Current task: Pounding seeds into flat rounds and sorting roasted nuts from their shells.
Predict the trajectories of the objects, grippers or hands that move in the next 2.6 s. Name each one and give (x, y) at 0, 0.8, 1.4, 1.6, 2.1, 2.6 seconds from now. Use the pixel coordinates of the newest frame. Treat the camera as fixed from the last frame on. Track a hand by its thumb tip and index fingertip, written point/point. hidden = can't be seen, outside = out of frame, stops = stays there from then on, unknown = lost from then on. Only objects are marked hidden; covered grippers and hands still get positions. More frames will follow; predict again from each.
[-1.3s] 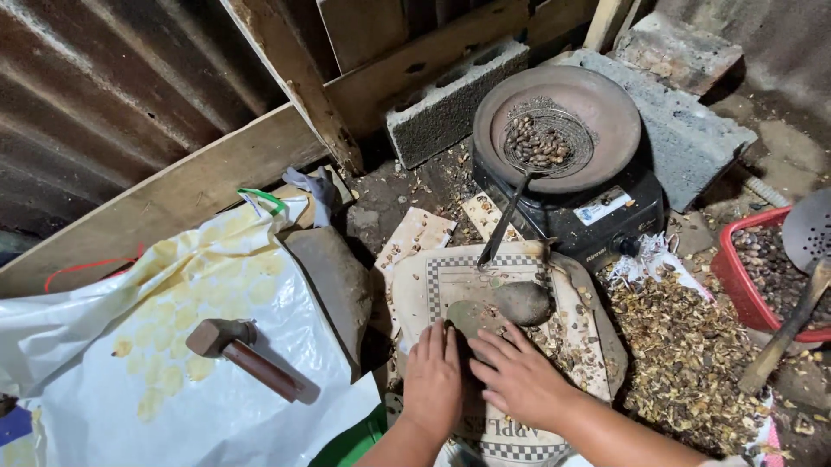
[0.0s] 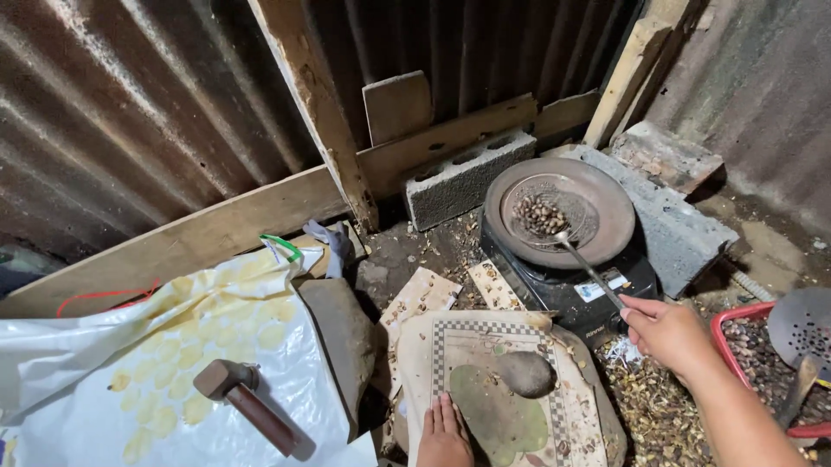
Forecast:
wire skimmer with long metal handle: (561, 233) (558, 222) (532, 206) stops
left hand: (460, 431)/(450, 403) (459, 441)/(450, 413) (492, 430)/(489, 417) (481, 424)/(478, 411) (469, 418)/(471, 394) (457, 347)/(481, 345)
right hand: (624, 315)/(619, 304) (641, 307)/(632, 293) (542, 226)/(560, 219) (522, 219)/(548, 202) (549, 211)/(550, 209) (500, 288)/(495, 291)

